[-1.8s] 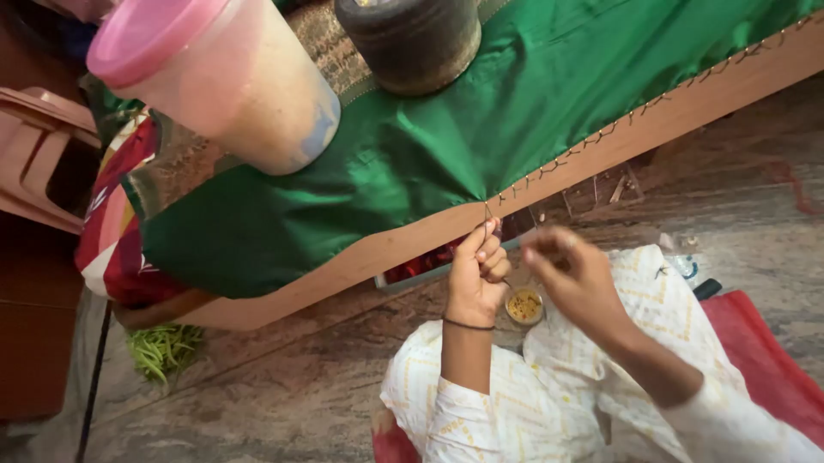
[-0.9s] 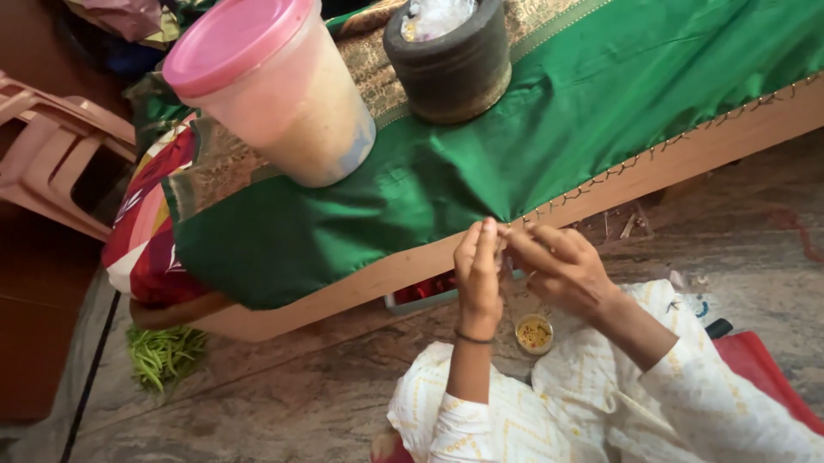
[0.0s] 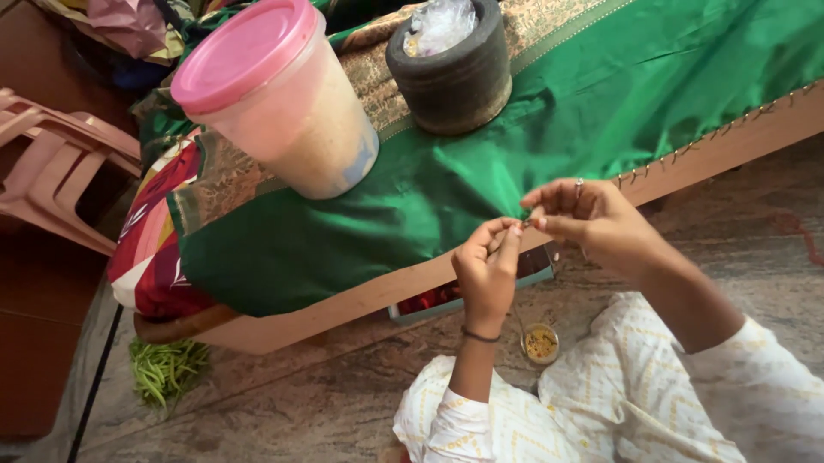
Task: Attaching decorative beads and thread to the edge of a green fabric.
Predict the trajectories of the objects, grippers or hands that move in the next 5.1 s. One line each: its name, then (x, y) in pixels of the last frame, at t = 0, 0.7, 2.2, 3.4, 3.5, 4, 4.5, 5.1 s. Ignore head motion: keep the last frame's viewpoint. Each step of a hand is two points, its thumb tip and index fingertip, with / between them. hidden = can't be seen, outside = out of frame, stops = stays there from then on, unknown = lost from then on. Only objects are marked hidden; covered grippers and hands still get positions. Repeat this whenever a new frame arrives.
dark green thread with needle: (523, 225) (512, 248) (510, 236) (497, 248) (497, 252) (500, 241) (505, 238) (508, 240)
left hand: (514, 226)/(519, 224) (496, 257)/(500, 254) (501, 233)/(503, 232) (483, 257)/(484, 255) (482, 255)/(482, 254) (478, 248)/(484, 245) (498, 236)/(500, 236) (502, 241)/(503, 242)
right hand: (535, 215)/(527, 205) (524, 253)/(522, 246) (516, 235)/(520, 230) (518, 245)/(516, 243) (521, 240)/(520, 241) (548, 240)/(549, 239) (512, 241)/(513, 227) (520, 243)/(523, 235)

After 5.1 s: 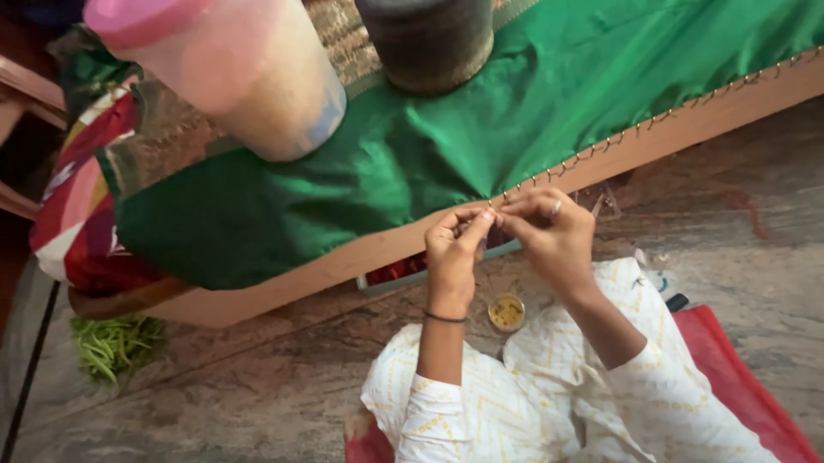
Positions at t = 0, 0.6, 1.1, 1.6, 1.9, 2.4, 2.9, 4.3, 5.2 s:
black-handled scissors: hidden hidden outside outside (672, 327) (605, 241) (599, 239) (613, 456) (613, 456)
left hand: (486, 213)/(488, 214) (490, 209)/(493, 208) (497, 210)/(501, 207) (488, 214)/(493, 215) (484, 216)/(490, 214) (485, 216)/(491, 217) (481, 217)/(486, 215) (489, 209)/(488, 209) (576, 204)/(584, 176)
right hand: (505, 216)/(508, 207) (514, 203)/(513, 204) (663, 437)/(659, 434) outside (691, 370)/(688, 333) (635, 299)/(667, 281) (630, 295)/(649, 276) (626, 429)/(614, 408) (586, 282)/(572, 276)

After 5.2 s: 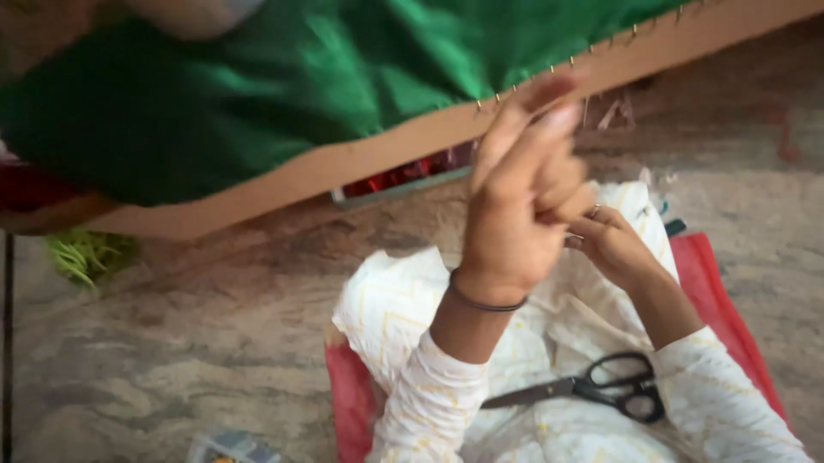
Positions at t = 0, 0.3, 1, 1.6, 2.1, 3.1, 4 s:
dark green thread with needle: hidden hidden (564, 218) (551, 220) (527, 231) (451, 226) (439, 215)
left hand: (559, 118)/(575, 77) (622, 103)/(641, 85) (489, 215)/(485, 217) (476, 210)/(472, 211) (479, 187)/(476, 191) (415, 198)/(443, 185) (423, 202)/(442, 195)
right hand: (570, 215)/(556, 208) (658, 245)/(642, 236) (621, 259)/(613, 256) (594, 250)/(588, 243) (574, 225)/(566, 212) (445, 217)/(446, 207) (444, 220)/(441, 208)

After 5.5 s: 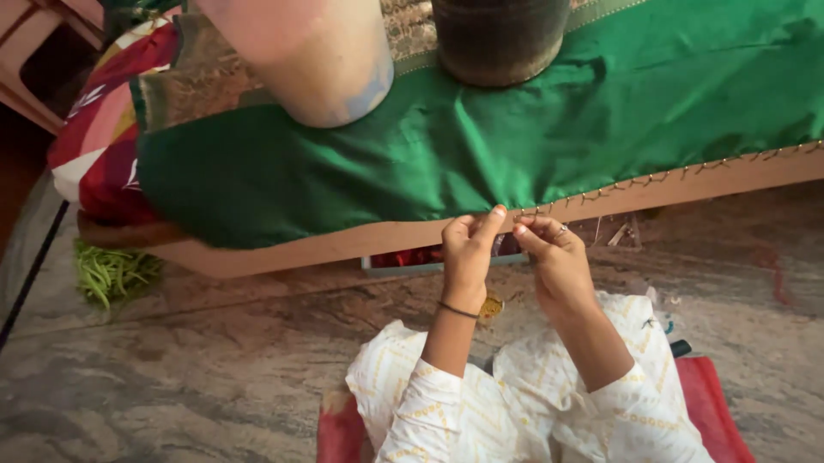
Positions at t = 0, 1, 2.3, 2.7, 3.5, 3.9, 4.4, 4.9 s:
dark green thread with needle: (511, 228) (507, 223) (524, 229) (537, 232) (560, 227) (555, 234) (546, 264) (546, 273)
left hand: (498, 212)/(497, 226) (493, 210)/(493, 229) (512, 239)/(515, 232) (518, 241)/(523, 235) (517, 222)/(522, 219) (513, 232)/(518, 227) (536, 297)/(531, 293) (535, 305)/(530, 300)
right hand: (521, 232)/(522, 224) (514, 229)/(517, 223) (534, 236)/(537, 234) (646, 287)/(637, 290) outside/(821, 322) (764, 293)/(758, 291) (572, 281)/(569, 273) (566, 287)/(563, 281)

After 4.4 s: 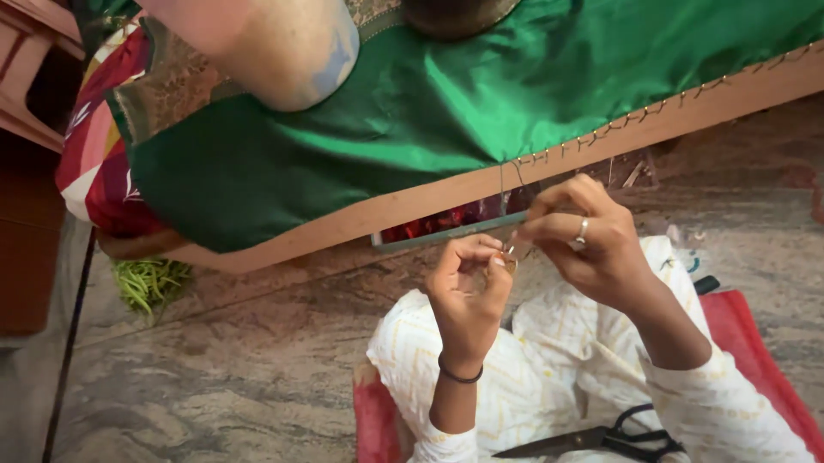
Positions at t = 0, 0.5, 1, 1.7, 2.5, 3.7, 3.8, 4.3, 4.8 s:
dark green thread with needle: (505, 225) (505, 234) (504, 236) (507, 234) (516, 190) (501, 203) (501, 203) (487, 188) (505, 185)
left hand: (500, 261)/(494, 257) (500, 268)/(493, 264) (496, 269)/(491, 266) (499, 268)/(495, 266) (495, 189)/(496, 186) (492, 204)/(496, 208) (486, 199)/(494, 207) (477, 184)/(489, 189) (493, 186)/(495, 184)
right hand: (534, 239)/(526, 231) (527, 246)/(519, 240) (527, 249)/(516, 244) (525, 251)/(514, 247) (656, 333)/(642, 320) (515, 208)/(518, 197) (515, 208)/(512, 199) (504, 201)/(493, 193) (519, 187)/(524, 161)

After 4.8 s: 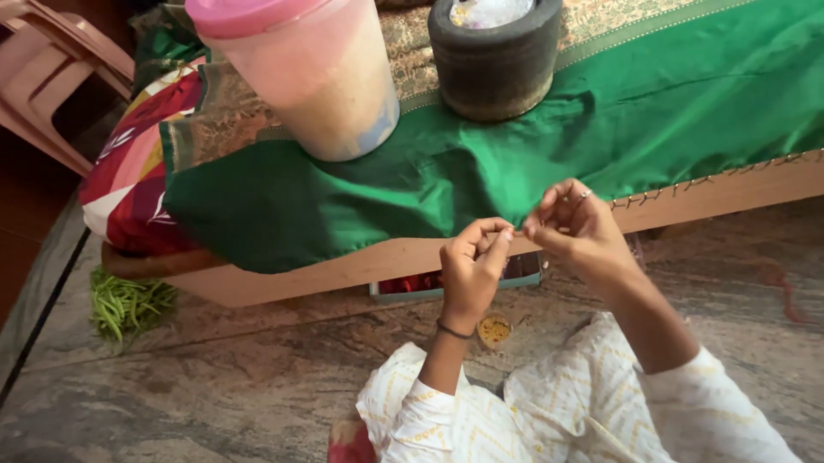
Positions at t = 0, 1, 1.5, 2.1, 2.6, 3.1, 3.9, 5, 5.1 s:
black-handled scissors: hidden hidden hidden hidden hidden hidden hidden (616, 462) (623, 406)
dark green thread with needle: (518, 231) (502, 247) (505, 236) (518, 239) (509, 246) (499, 260) (504, 259) (509, 242) (509, 245)
left hand: (508, 230)/(509, 230) (486, 254)/(485, 262) (493, 221)/(509, 242) (506, 236)/(506, 233) (501, 236)/(503, 235) (482, 269)/(482, 268) (494, 266)/(499, 266) (503, 245)/(504, 246) (501, 247)/(500, 246)
right hand: (530, 234)/(536, 212) (521, 247)/(517, 248) (511, 271)/(513, 278) (530, 236)/(527, 232) (515, 245)/(516, 232) (517, 260)/(516, 256) (516, 243)/(512, 245) outside (663, 455)/(651, 424)

